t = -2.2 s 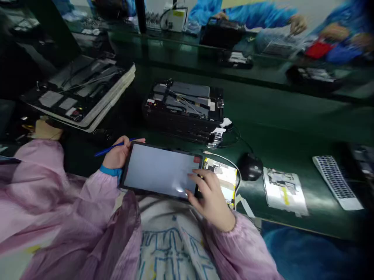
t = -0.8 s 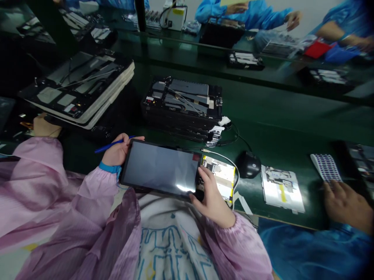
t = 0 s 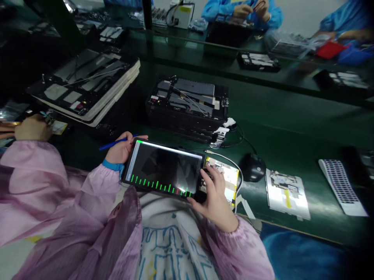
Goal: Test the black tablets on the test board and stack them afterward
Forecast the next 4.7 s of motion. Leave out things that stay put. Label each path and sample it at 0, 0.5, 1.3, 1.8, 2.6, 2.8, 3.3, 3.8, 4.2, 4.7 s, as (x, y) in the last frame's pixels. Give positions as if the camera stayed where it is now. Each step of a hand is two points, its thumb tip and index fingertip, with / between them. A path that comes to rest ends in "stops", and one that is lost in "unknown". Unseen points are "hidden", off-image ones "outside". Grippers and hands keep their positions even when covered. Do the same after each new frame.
blue pen: (115, 143) (116, 144) (116, 140) (119, 137) (121, 138) (125, 140) (129, 144) (128, 147) (128, 146) (127, 140)
white cable: (237, 166) (237, 166) (242, 166) (261, 175) (261, 174) (260, 174) (250, 172) (246, 173) (248, 173) (251, 174)
left hand: (132, 140)/(129, 141) (133, 141)/(129, 142) (131, 139)/(129, 138) (137, 135)/(132, 135) (140, 135)/(132, 135) (143, 136)/(134, 136) (144, 139)/(135, 138) (144, 142)/(133, 140) (143, 142)/(132, 138) (142, 136)/(135, 137)
right hand: (191, 195)/(201, 170) (175, 195)/(161, 185) (212, 148)/(209, 148) (214, 175)/(212, 175) (212, 177)/(209, 176) (211, 175)/(206, 175) (206, 175)/(202, 176) (205, 178)/(200, 179) stops

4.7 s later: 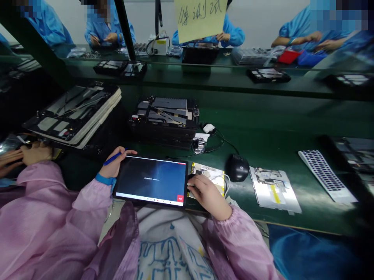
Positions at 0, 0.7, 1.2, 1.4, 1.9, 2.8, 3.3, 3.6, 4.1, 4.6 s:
black cable: hidden hidden hidden hidden hidden hidden (185, 155) (184, 152) (201, 158) (198, 159)
left hand: (127, 153)/(123, 154) (132, 160)/(124, 155) (132, 159)/(124, 155) (133, 159)/(124, 155) stops
right hand: (189, 186)/(186, 186) (191, 185)/(187, 189) (190, 185)/(188, 189) (190, 186)/(188, 189) (190, 186)/(188, 188) (188, 191)/(186, 186) (184, 155)/(180, 154) (183, 153)/(181, 153) (196, 174)/(193, 170) (191, 184)/(190, 183)

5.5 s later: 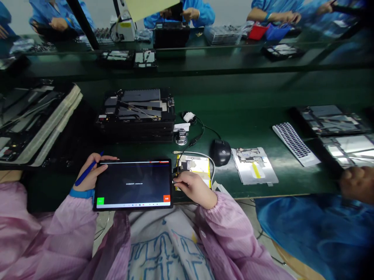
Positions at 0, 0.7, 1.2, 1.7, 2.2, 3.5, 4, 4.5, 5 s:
black tablet: (134, 184) (131, 188) (132, 189) (132, 188) (132, 188) (131, 188) (129, 190) (130, 193) (132, 193)
blue pen: (88, 171) (85, 176) (86, 176) (86, 175) (86, 176) (84, 176) (84, 177) stops
black cable: (182, 153) (183, 153) (184, 153) (184, 153) (183, 154) (182, 153) (175, 154) (169, 154) (169, 154)
left hand: (108, 164)/(98, 162) (104, 168)/(96, 166) (106, 170)/(96, 167) (107, 169)/(96, 166) (106, 169)/(96, 166) (105, 169)/(95, 166) (101, 171)/(94, 168) stops
right hand: (175, 183)/(174, 185) (173, 185)/(171, 185) (172, 187)/(169, 186) (172, 186)/(170, 188) (174, 186)/(169, 185) (174, 186)/(171, 188) (144, 179)/(141, 160) (100, 256)/(91, 234) (153, 213)/(145, 206)

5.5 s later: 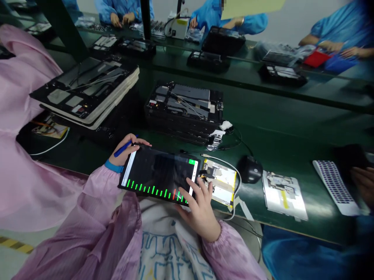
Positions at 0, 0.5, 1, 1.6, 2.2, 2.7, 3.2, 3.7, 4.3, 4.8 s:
right hand: (179, 202)/(178, 190) (182, 198)/(196, 190) (179, 200)/(195, 187) (179, 199)/(195, 185) (181, 199)/(190, 197) (183, 201)/(188, 201) (184, 200)/(187, 200) (216, 179)/(223, 169) (212, 173)/(220, 164) (208, 175)/(202, 170)

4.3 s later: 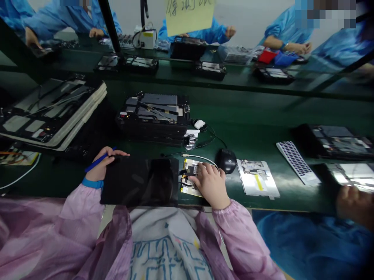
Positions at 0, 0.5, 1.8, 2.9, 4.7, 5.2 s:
black tablet: (140, 180) (140, 181) (141, 181) (140, 182) (125, 179) (133, 178)
blue pen: (98, 161) (97, 161) (98, 162) (97, 163) (45, 193) (55, 192)
left hand: (116, 157)/(110, 157) (115, 157)/(109, 156) (116, 157)/(110, 156) (115, 158)/(109, 158) (82, 168)/(57, 176) (91, 177)/(63, 178)
right hand: (192, 174)/(198, 164) (189, 176)/(183, 173) (193, 179)/(187, 177) (193, 181)/(187, 177) (191, 177)/(187, 177) (191, 181)/(188, 176)

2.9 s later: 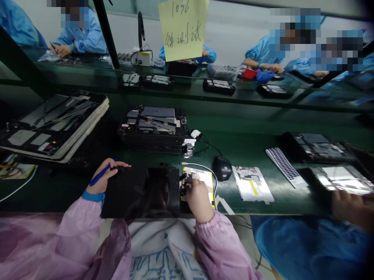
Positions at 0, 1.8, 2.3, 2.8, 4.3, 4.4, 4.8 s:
black tablet: (141, 192) (129, 188) (137, 187) hidden (145, 184) stops
blue pen: (101, 173) (57, 203) (66, 202) hidden (116, 227) (117, 227) (149, 198)
left hand: (119, 168)/(112, 168) (92, 178)/(68, 186) (99, 187)/(73, 188) unknown
right hand: (193, 190)/(188, 186) (192, 185)/(188, 186) (192, 190)/(189, 184) (190, 189)/(188, 172) (169, 173)/(172, 155) (174, 167)/(179, 151) (185, 157)/(190, 144)

